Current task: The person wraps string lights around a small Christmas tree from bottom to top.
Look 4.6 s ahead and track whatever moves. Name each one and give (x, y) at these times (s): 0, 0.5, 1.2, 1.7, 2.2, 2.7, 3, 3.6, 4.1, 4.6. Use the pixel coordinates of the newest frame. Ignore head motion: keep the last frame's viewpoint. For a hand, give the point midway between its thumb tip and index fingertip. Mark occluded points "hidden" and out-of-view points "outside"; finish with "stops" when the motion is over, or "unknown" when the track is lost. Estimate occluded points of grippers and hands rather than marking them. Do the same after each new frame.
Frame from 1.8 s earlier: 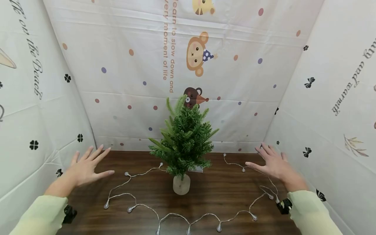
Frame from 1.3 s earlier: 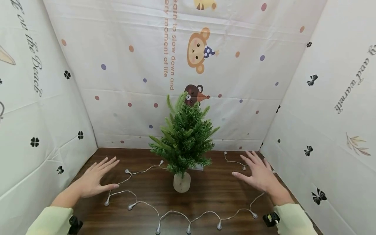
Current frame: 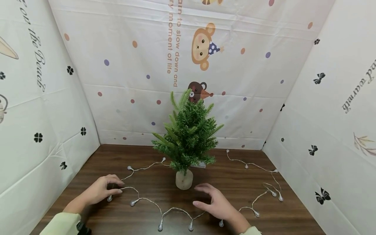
string lights with clear bulbs: (192, 221) (192, 221) (173, 211) (176, 202) (182, 192) (195, 183) (201, 180) (208, 182) (204, 187) (222, 173)
left hand: (123, 191) (125, 193) (123, 192) (123, 183) (124, 175) (126, 168) (127, 161) (131, 147) (134, 140) (144, 129)
right hand: (196, 197) (180, 209) (176, 216) (187, 206) (199, 198) (215, 188) (223, 185) (235, 189) (234, 193) (250, 181)

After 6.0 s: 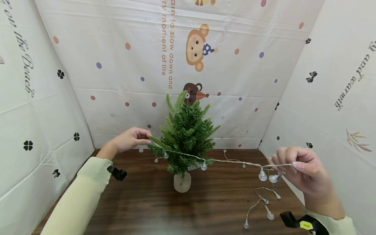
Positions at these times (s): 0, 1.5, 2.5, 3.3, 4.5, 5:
string lights with clear bulbs: (223, 161) (214, 152) (231, 144) (242, 144) (225, 139) (227, 139)
left hand: (151, 144) (156, 151) (217, 145) (245, 135) (231, 128) (232, 127)
right hand: (297, 170) (276, 131) (257, 134) (250, 129) (290, 134) (301, 137)

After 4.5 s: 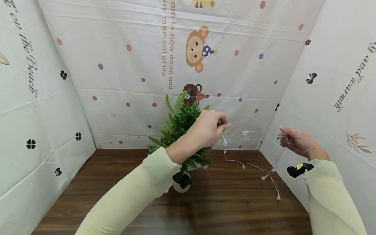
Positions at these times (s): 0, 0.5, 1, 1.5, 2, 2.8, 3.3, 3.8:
string lights with clear bulbs: (224, 140) (226, 139) (243, 136) (247, 121) (232, 112) (182, 155) (178, 155) (178, 155)
left hand: (229, 129) (230, 127) (236, 127) (234, 124) (230, 106) (198, 90) (170, 79) (173, 86)
right hand: (290, 135) (301, 138) (297, 99) (280, 70) (267, 53) (256, 37) (227, 52) (206, 65)

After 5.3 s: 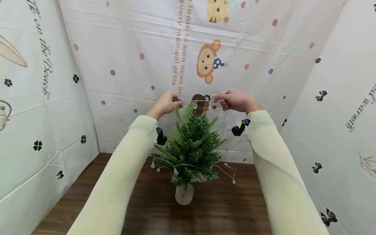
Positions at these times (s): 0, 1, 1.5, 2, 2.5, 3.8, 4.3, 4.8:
left hand: (183, 103) (167, 114) (163, 116) (161, 116) (165, 114) (170, 99) (161, 100) (150, 113)
right hand: (214, 98) (237, 102) (253, 98) (259, 103) (255, 96) (242, 56) (247, 56) (249, 68)

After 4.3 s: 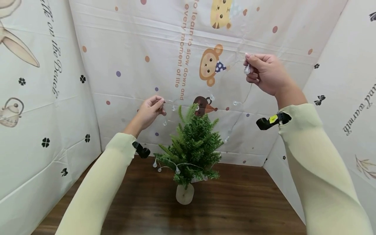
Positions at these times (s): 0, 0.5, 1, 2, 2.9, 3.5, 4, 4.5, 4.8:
string lights with clear bulbs: (188, 164) (188, 164) (209, 129) (191, 147) (194, 165) (238, 147) (231, 143) (220, 143) (216, 142)
left hand: (165, 101) (155, 113) (156, 133) (173, 147) (229, 129) (253, 132) (245, 137) (239, 136) (238, 134)
right hand: (248, 60) (250, 72) (258, 98) (294, 117) (265, 121) (271, 115) (277, 133) unknown

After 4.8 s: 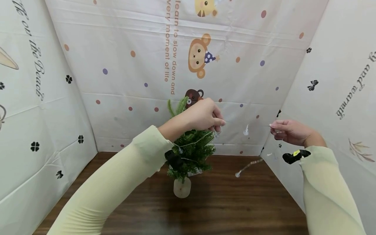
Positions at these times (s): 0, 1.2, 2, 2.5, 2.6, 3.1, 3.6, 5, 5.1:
string lights with clear bulbs: (207, 136) (234, 148) (209, 145) (188, 144) (188, 144) (186, 145) stops
left hand: (226, 127) (230, 133) (229, 130) (203, 97) (195, 93) (174, 92) (184, 90) (175, 100) (174, 100)
right hand: (276, 130) (272, 119) (258, 92) (247, 67) (241, 67) (218, 77) (199, 86) (205, 90) (205, 87)

